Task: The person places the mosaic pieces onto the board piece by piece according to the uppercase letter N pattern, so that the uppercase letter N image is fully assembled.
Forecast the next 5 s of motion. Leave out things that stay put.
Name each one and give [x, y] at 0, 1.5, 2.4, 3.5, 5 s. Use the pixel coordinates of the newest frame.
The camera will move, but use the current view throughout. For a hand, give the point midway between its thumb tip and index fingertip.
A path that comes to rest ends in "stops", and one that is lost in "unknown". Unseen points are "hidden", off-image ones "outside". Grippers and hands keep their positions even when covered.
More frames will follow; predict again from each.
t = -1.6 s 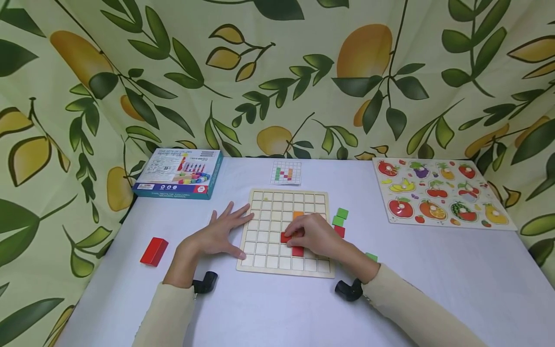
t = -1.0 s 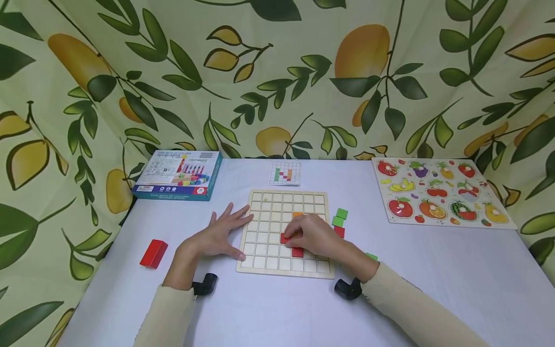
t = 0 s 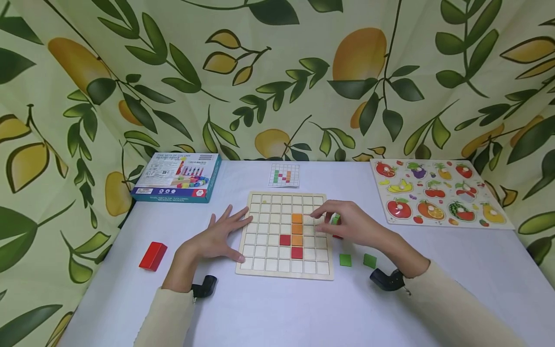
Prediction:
red square tile: [337, 236] [337, 233] [338, 228] [300, 226] [273, 228]
right hand: [317, 226] [343, 236] [343, 232] [301, 230] [275, 232]

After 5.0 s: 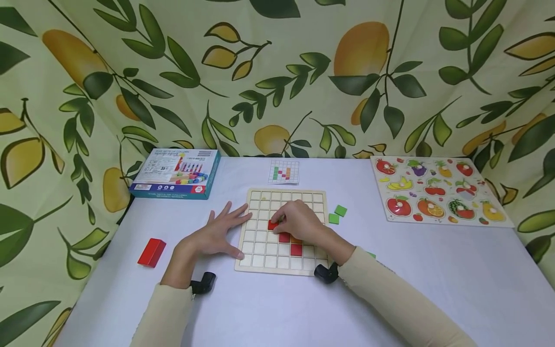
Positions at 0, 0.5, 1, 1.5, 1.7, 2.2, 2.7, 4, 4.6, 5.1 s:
right hand: [274, 230] [274, 231] [273, 231] [273, 231] [278, 223] [319, 205] [337, 210] stops

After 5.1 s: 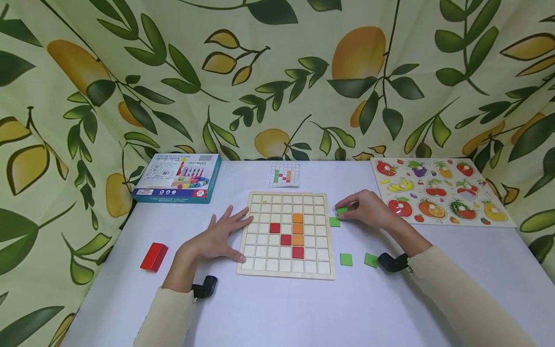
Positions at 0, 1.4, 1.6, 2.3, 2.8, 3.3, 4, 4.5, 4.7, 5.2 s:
green square tile: [342, 210] [275, 208] [268, 211] [264, 217] stops
right hand: [341, 214] [276, 211] [270, 215] [265, 220] [264, 221] [265, 221] [265, 221] [266, 211] [273, 203] [304, 195]

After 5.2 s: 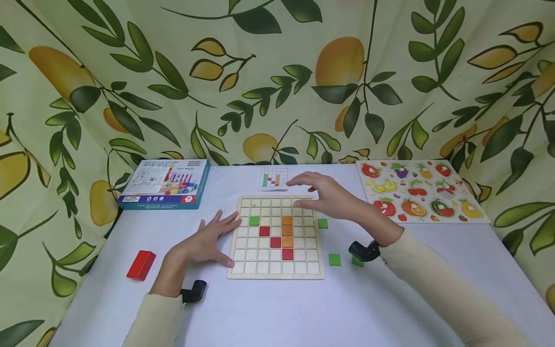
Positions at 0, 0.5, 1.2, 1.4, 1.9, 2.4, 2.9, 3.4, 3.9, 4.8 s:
green square tile: [323, 224] [323, 224] [323, 224] [323, 224] [322, 223] [323, 224] [324, 223] [328, 215] [317, 210] [269, 221]
right hand: [292, 197] [321, 205] [325, 226] [325, 227] [325, 227] [325, 228] [327, 226] [331, 219] [323, 213] [270, 226]

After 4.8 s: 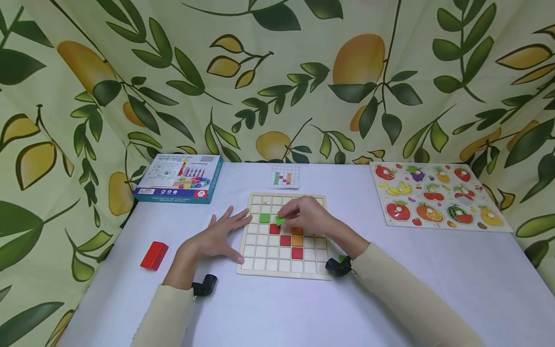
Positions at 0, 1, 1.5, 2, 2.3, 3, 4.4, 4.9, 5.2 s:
green square tile: [280, 220] [262, 227] stops
right hand: [281, 224] [263, 232] [263, 233] [263, 233] [264, 234] [262, 227] [265, 225] [282, 213] [311, 212]

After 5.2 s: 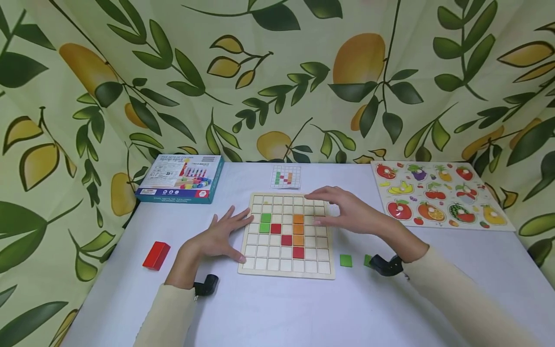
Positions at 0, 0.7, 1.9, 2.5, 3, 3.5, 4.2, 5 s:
green square tile: [345, 260] [345, 260] [347, 261] [349, 252] [334, 242] [307, 233] [271, 239] [263, 239]
right hand: [312, 212] [346, 248] [345, 268] [351, 260] [339, 250] [311, 238] [273, 244] [263, 245]

